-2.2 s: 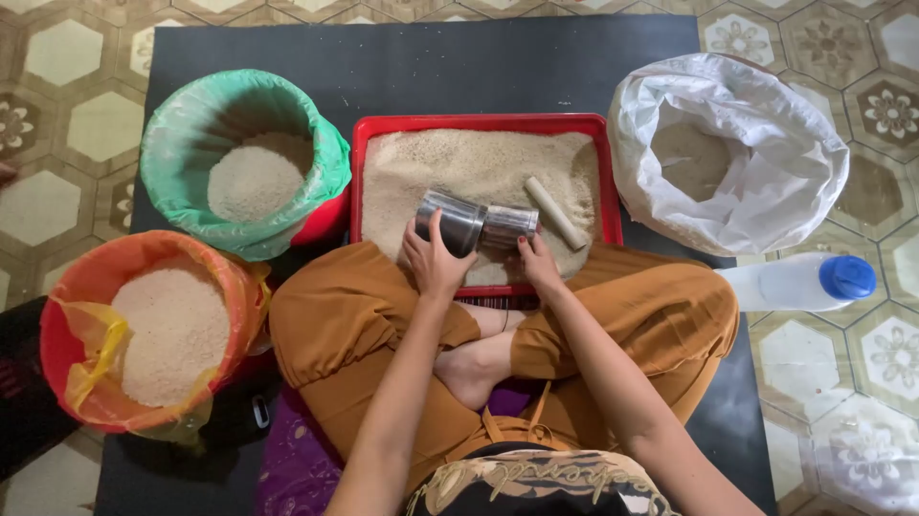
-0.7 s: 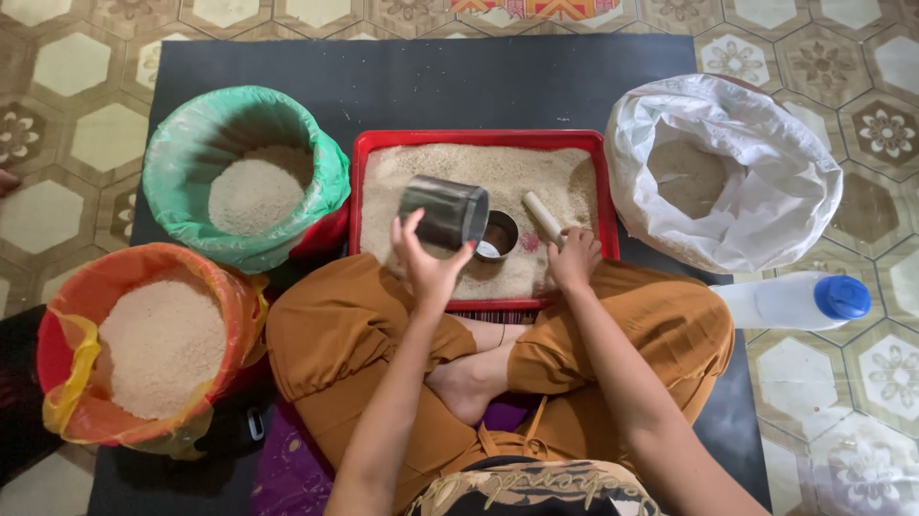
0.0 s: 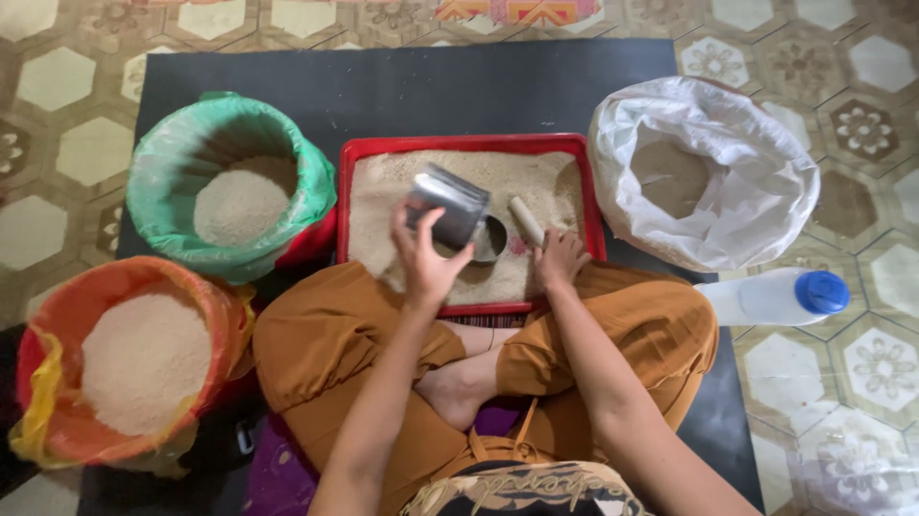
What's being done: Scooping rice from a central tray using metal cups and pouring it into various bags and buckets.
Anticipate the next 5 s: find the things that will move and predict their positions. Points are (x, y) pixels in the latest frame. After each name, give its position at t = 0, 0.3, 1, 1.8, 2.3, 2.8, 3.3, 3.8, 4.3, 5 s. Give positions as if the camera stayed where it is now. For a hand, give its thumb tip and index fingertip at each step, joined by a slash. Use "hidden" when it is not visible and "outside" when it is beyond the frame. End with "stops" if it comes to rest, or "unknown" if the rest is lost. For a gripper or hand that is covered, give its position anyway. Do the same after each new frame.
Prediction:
large steel cup: (447, 206) (408, 219) (400, 232) (400, 232) (400, 232) (400, 232) (410, 232) (409, 229) (413, 228) (410, 242)
small steel cup: (485, 239) (485, 239) (485, 239) (392, 228) (231, 185) (468, 243) (482, 237) (401, 178) (516, 192) (498, 254)
left hand: (471, 242)/(444, 208) (439, 246)/(406, 211) (470, 259)/(464, 244) (366, 229)/(342, 225) (180, 185)/(223, 171) (478, 260)/(455, 257) (435, 263)/(387, 216) (435, 263)/(383, 219) (446, 252)/(389, 216) (406, 243)/(363, 253)
right hand: (535, 249)/(549, 235) (535, 244)/(546, 231) (542, 238)/(552, 222) (523, 253)/(535, 230) (520, 253)/(534, 228) (519, 255)/(530, 230) (481, 253)/(488, 253) (399, 197)/(401, 198) (503, 198)/(520, 205) (492, 276)/(489, 278)

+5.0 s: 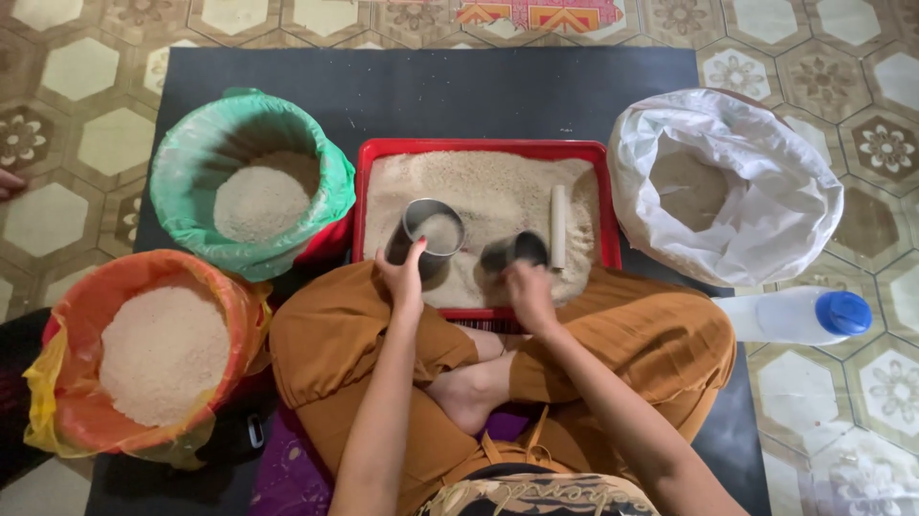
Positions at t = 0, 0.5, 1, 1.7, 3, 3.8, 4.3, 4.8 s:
large steel cup: (427, 238) (420, 252) (439, 238) (459, 223) (425, 229) stops
small steel cup: (515, 254) (498, 217) (490, 255) (490, 255) (490, 257) (257, 183) (357, 210) (500, 270)
left hand: (424, 239)/(379, 248) (415, 253)/(373, 264) (464, 257)/(398, 218) (482, 243)/(419, 202) (500, 282)/(486, 272) (190, 169)/(242, 165) (343, 196)/(306, 194) (485, 295)/(488, 275)
right hand: (508, 275)/(505, 277) (494, 235)/(489, 234) (527, 246)/(533, 233) (539, 245)/(563, 225) (547, 258)/(566, 240) (549, 252)/(565, 231) (550, 247)/(558, 226) (512, 313)/(503, 291)

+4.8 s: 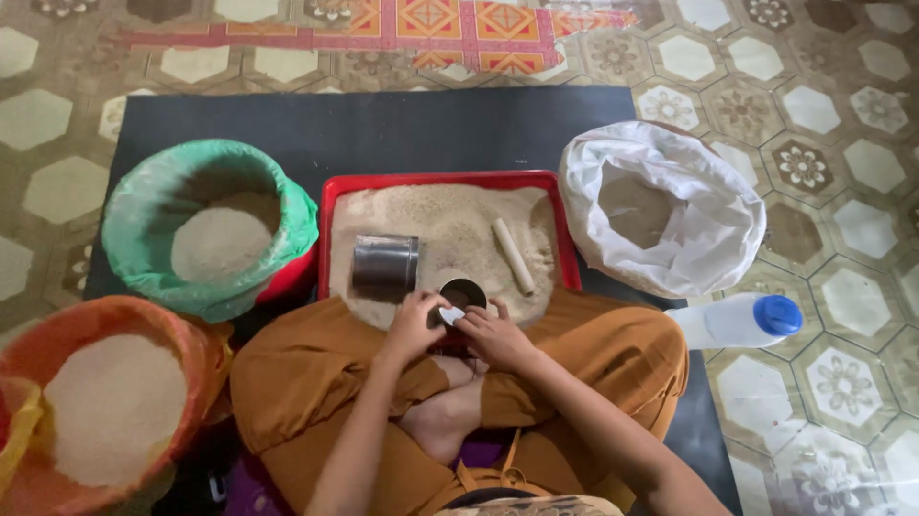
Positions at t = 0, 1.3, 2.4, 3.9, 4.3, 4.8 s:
large steel cup: (385, 265) (411, 267) (392, 272) (370, 280) (380, 279) (380, 279)
small steel cup: (459, 304) (475, 282) (459, 275) (457, 275) (465, 275) (338, 235)
white cylindrical stick: (513, 255) (513, 255) (513, 255) (469, 274) (509, 275) (509, 275)
left hand: (445, 329)/(447, 310) (442, 294)/(408, 259) (390, 277)/(359, 286) (416, 292)/(399, 260) (470, 303)/(463, 298) (297, 251)/(294, 254)
right hand: (475, 346)/(463, 324) (486, 276)/(491, 275) (453, 295)/(449, 294) (483, 296)/(479, 274) (483, 314)/(487, 284) outside

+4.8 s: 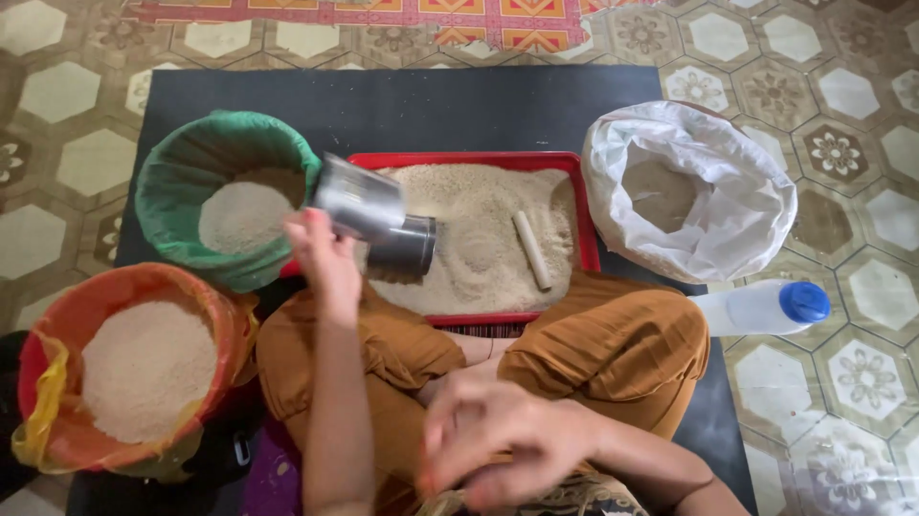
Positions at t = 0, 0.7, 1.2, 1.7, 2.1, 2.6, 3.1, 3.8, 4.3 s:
large steel cup: (404, 245) (404, 245) (404, 245) (404, 245) (404, 245) (401, 226) (412, 243) (415, 227) (457, 207)
small steel cup: (359, 199) (231, 183) (211, 190) (457, 251) (469, 281) (498, 220) (487, 264) (470, 241) (472, 241)
left hand: (320, 210)/(316, 214) (171, 183)/(211, 167) (170, 195)/(205, 178) (455, 264)/(445, 254) (445, 290)/(444, 267) (436, 254)/(395, 213) (423, 254)/(379, 241) (443, 252)/(387, 214) (472, 250)/(450, 187)
right hand: (467, 496)/(436, 485) (469, 395)/(465, 386) (477, 326)/(468, 304) (487, 306)/(479, 274) (482, 309)/(471, 302) (494, 234)/(499, 236) (487, 279)/(488, 281) (485, 248)/(490, 236) (519, 261)/(533, 245)

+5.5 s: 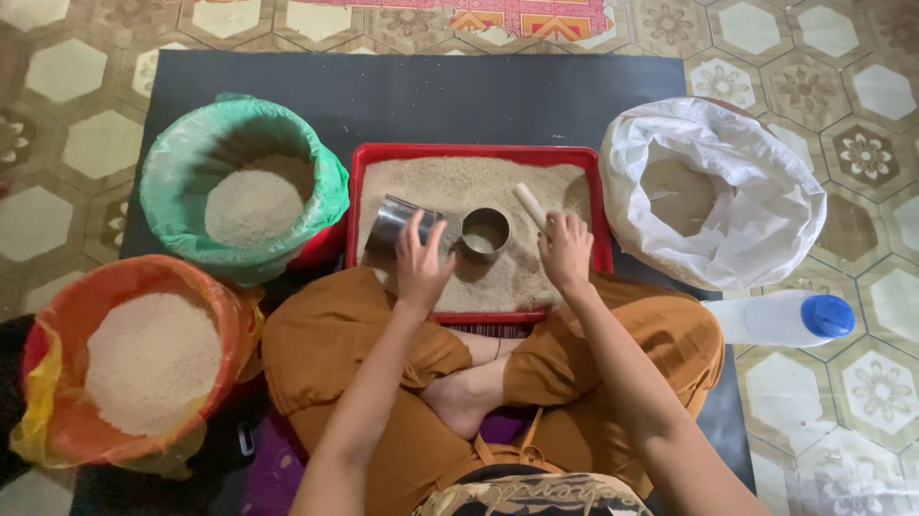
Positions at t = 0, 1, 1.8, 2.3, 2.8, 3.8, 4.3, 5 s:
large steel cup: (405, 229) (398, 231) (398, 231) (398, 231) (408, 235) (442, 224) (430, 218) (480, 201)
small steel cup: (484, 234) (239, 194) (244, 193) (472, 255) (461, 285) (506, 231) (497, 229) (505, 238)
white cylindrical stick: (537, 214) (492, 243) (473, 257) (529, 229) (544, 232) stops
left hand: (452, 253)/(446, 224) (182, 191)/(196, 186) (179, 187)/(220, 176) (475, 282)/(466, 273) (416, 257)/(376, 223) (472, 247)/(414, 206) (431, 227)/(388, 225) (492, 246)/(474, 182)
right hand: (541, 235)/(549, 216) (491, 261)/(504, 249) (481, 277)/(484, 259) (515, 259)/(514, 231) (467, 316)/(465, 311) (506, 239)/(503, 241) (495, 250)/(490, 248) (495, 254)/(505, 245)

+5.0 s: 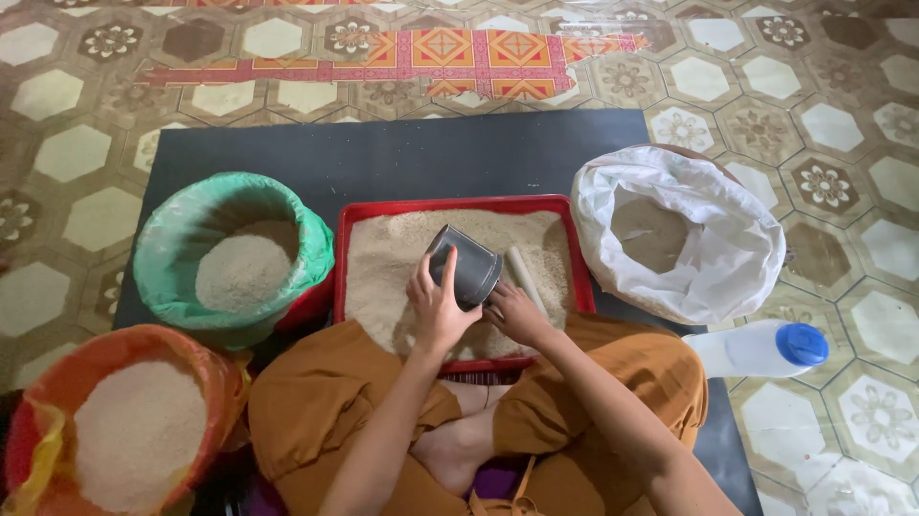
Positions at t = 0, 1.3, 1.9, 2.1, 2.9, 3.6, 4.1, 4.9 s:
large steel cup: (462, 267) (404, 288) stops
small steel cup: (491, 298) (480, 292) (489, 289) (472, 289) (257, 249) (258, 252) (473, 311) (473, 249)
white cylindrical stick: (526, 282) (477, 290) (528, 278) (528, 276) (524, 284) (535, 267) stops
left hand: (478, 307)/(455, 249) (439, 314)/(401, 276) (497, 314)/(484, 304) (493, 311)/(464, 305) (200, 236)/(232, 238) (221, 246)/(238, 249) (479, 334)/(468, 325) (442, 313)/(404, 279)
right hand: (482, 314)/(491, 305) (490, 312)/(491, 291) (523, 308)/(535, 287) (515, 311)/(528, 287) (510, 305)/(524, 297) (535, 304)/(542, 282) (504, 329)/(487, 300) (475, 267)/(471, 265)

